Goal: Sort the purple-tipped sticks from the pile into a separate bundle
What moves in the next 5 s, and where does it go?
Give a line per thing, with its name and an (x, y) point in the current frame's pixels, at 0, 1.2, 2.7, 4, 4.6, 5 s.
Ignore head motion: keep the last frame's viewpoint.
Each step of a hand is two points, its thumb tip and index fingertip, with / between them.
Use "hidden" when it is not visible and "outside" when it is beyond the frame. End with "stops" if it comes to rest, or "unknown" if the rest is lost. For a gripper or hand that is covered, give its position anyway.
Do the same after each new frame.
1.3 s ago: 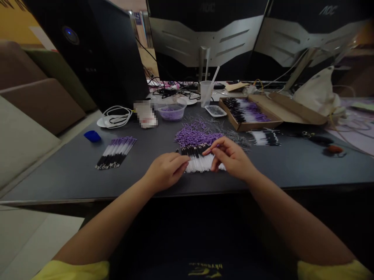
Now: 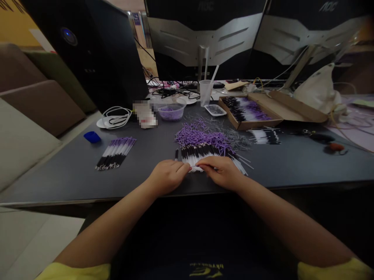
thin purple stick: (193, 166) (195, 159) (196, 160) hidden (199, 159) (199, 159)
small metal spring: hidden hidden (237, 138) hidden (211, 153) (210, 153)
left hand: (190, 169)/(187, 170) (186, 163)/(189, 160) (187, 165)/(190, 161) (191, 173)/(196, 167) (187, 169)/(198, 161) (188, 168)/(197, 161)
right hand: (202, 167)/(195, 167) (236, 137)/(239, 137) (236, 135)/(238, 136) (211, 150)/(211, 144) (217, 145)/(220, 145) (216, 147)/(220, 148)

